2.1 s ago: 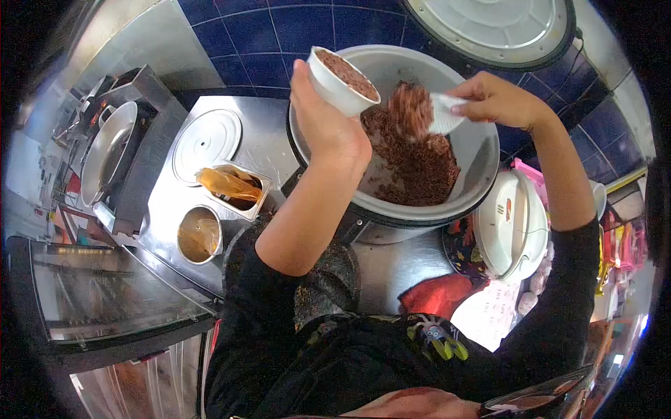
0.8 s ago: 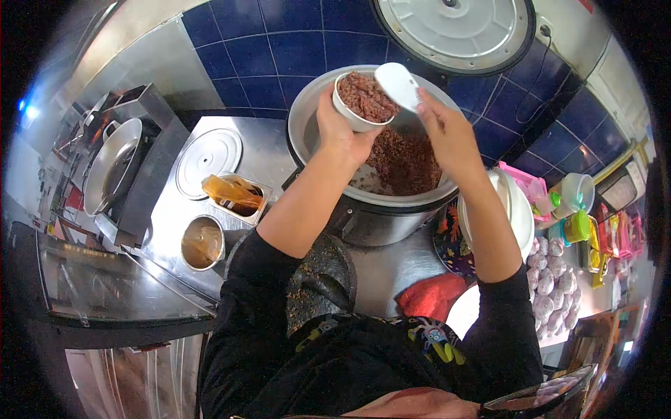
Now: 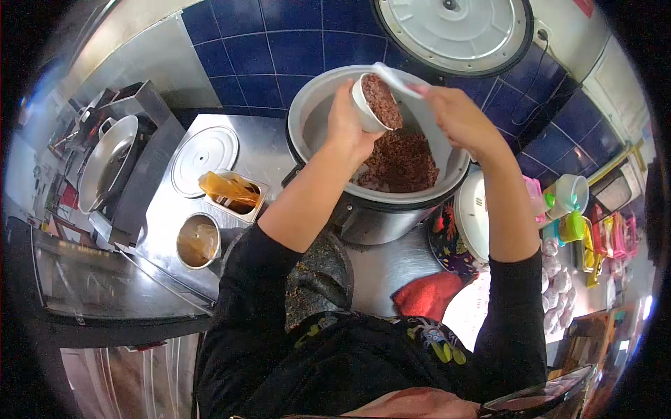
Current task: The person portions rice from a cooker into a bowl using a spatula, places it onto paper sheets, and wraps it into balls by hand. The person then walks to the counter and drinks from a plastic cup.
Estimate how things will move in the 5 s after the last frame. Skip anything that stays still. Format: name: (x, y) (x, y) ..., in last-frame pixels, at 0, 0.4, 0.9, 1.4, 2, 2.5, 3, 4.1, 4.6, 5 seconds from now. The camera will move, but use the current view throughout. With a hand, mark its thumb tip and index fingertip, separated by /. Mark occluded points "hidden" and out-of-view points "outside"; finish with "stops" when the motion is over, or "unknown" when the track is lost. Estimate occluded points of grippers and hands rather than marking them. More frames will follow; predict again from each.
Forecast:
small white bowl: (375, 103) (366, 104) (353, 102) (355, 93) (569, 184) (526, 314) (497, 320) (531, 321) stops
white plastic rice spatula: (398, 82) (384, 98) (368, 99) (370, 101) (463, 219) hidden hidden hidden hidden hidden
pink-printed wrapping paper sheet: (467, 312) (467, 312) (467, 312) (467, 312) (467, 312) (467, 312) (467, 312) (511, 333) stops
molded portion of red rice: (382, 101) (370, 94) (357, 87) (342, 80) (519, 114) (513, 306) hidden (477, 317) stops
left hand: (348, 81)/(369, 78) (344, 86)/(370, 80) (332, 83)/(352, 75) (313, 79)/(334, 67) (438, 92)/(434, 80) (384, 105)/(385, 96) (459, 342)/(458, 332) stops
right hand: (416, 96)/(416, 116) (412, 110)/(398, 94) (385, 107)/(378, 105) (401, 111)/(391, 135) (526, 139)/(498, 113) (532, 310)/(521, 299) (472, 327)/(480, 308) (473, 345)/(472, 342) stops

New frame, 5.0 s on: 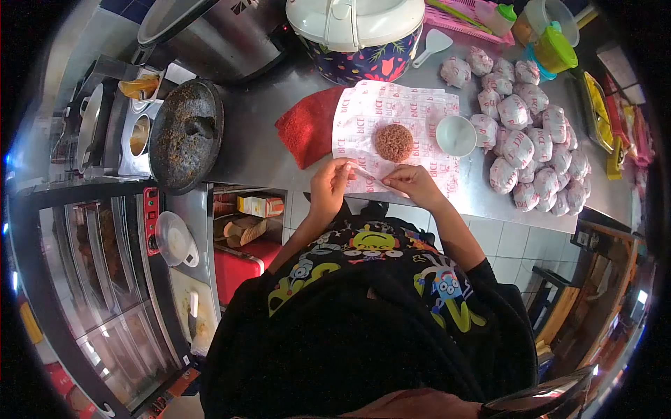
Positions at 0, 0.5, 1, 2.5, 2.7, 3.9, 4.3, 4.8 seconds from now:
pink-printed wrapping paper sheet: (394, 139) (394, 139) (394, 139) (395, 135) (395, 134) (385, 158) (379, 153) (372, 152)
molded portion of red rice: (393, 142) (393, 142) (393, 142) (393, 142) (393, 142) (385, 163) stops
left hand: (347, 167)/(351, 163) (348, 167)/(352, 163) (350, 167)/(353, 164) (361, 175)/(364, 153) (354, 168)/(359, 160) (351, 162)/(352, 151) (378, 191)/(387, 177) (377, 193)/(385, 176)
right hand: (388, 184)/(384, 181) (386, 185)/(384, 182) (385, 184)/(384, 182) (386, 178)/(386, 170) (397, 183)/(396, 172) (411, 173)/(418, 171) (403, 137)/(407, 125) (392, 152)/(387, 144)

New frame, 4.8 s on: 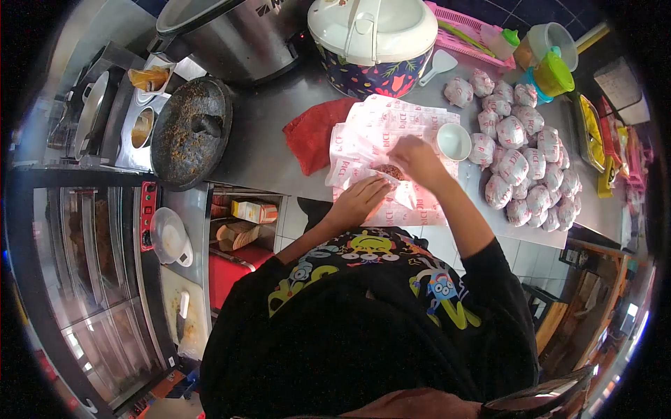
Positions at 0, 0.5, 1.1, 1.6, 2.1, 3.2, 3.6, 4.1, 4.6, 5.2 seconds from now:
small white bowl: (453, 141) (453, 141) (453, 141) (453, 141) (453, 141) (453, 141) (453, 141) (453, 141) (467, 123) (190, 116)
pink-printed wrapping paper sheet: (380, 162) (386, 183) (390, 177) (389, 184) (386, 170) (423, 161) (448, 138) (497, 91) (490, 88) hidden
left hand: (380, 203)/(389, 187) (386, 197)/(388, 182) (363, 176)/(364, 159) (363, 179)/(362, 175) (369, 174)/(366, 168) (401, 126)/(405, 121) (432, 129)/(429, 112) (420, 185)/(426, 149) (427, 153)/(436, 127) (154, 138)/(205, 97)
right hand: (396, 164)/(392, 156) (395, 207)/(392, 191) (412, 186)/(414, 170) (408, 194)/(408, 191) (398, 185)/(398, 173) (415, 178)/(424, 150) (417, 150)/(440, 123) (484, 85)/(501, 81) (455, 135)/(469, 96) outside

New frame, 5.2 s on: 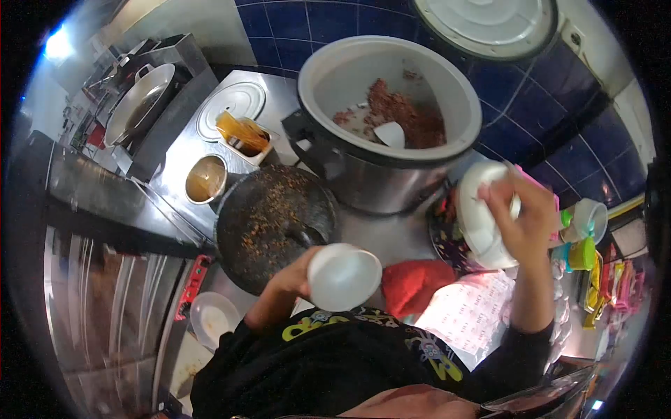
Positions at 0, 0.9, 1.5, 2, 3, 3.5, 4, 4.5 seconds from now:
small white bowl: (344, 277) (261, 184) hidden hidden hidden hidden hidden hidden
white plastic rice spatula: (390, 135) (378, 108) (408, 125) (389, 143) (359, 134) (357, 137) (365, 107) (362, 139)
left hand: (300, 292)/(357, 253) (218, 187)/(280, 150) unknown
right hand: (482, 192)/(488, 199) (401, 125)/(405, 125) (427, 127)/(427, 125) (413, 143)/(413, 139) (385, 131)/(385, 132) (379, 132)/(377, 130) (381, 106)/(386, 103) (387, 138)/(389, 135)

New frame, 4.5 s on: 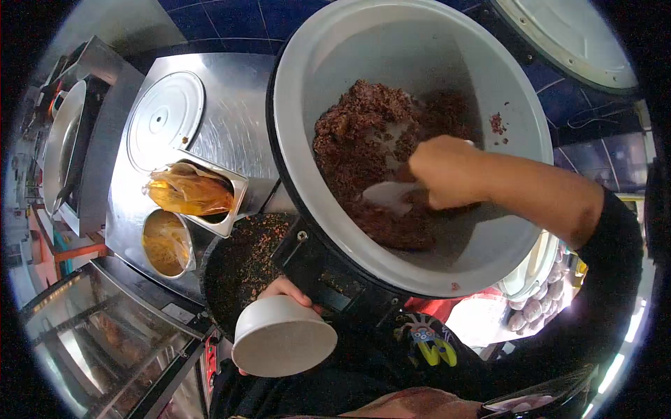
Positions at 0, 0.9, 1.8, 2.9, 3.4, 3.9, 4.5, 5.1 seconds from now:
small white bowl: hidden hidden (426, 160) (444, 159) (374, 119) (421, 129) (453, 149) (454, 158)
white plastic rice spatula: (392, 196) (378, 199) (544, 99) (399, 185) (495, 137) (502, 161) (495, 200) (510, 197)
right hand: (433, 196)/(431, 183) (412, 200)/(405, 188) (568, 120)/(547, 103) (412, 199)/(407, 181) (515, 146)/(506, 155) (497, 231)/(520, 170) (512, 263)/(488, 201) (540, 242)/(519, 189)

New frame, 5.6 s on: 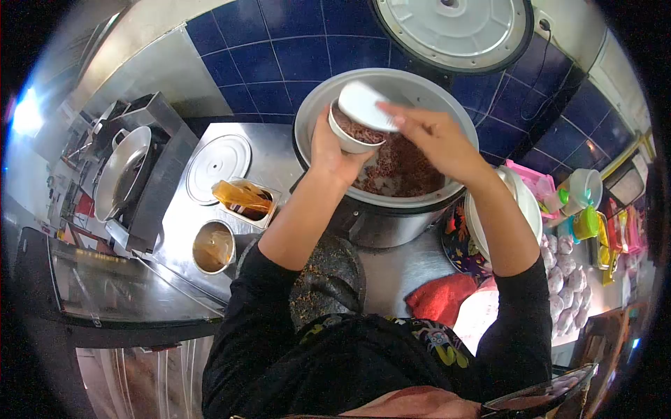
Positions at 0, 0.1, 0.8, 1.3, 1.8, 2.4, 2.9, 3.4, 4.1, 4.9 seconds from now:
small white bowl: (356, 127) (361, 126) (335, 120) (328, 118) (319, 118) (344, 124) (343, 122) (351, 127) (344, 120) (330, 120)
white plastic rice spatula: (368, 107) (370, 117) (391, 134) (371, 181) (392, 133) (353, 108) (358, 119) (375, 115) (346, 129) (380, 173)
left hand: (331, 106)/(354, 99) (337, 107)/(359, 100) (301, 107)/(323, 96) (286, 112)/(311, 96) (282, 110)/(302, 96) (312, 104)/(340, 101) (312, 100)/(338, 91) (324, 109)/(348, 100) (309, 105)/(336, 93) (293, 114)/(311, 95)
right hand: (396, 120)/(380, 107) (397, 123)/(380, 107) (408, 129)/(409, 124) (374, 179)/(365, 178) (398, 135)/(390, 133) (388, 140)/(374, 105) (378, 141)/(371, 123) (397, 124)/(385, 113) (373, 148)/(362, 145) (415, 131)/(419, 115)

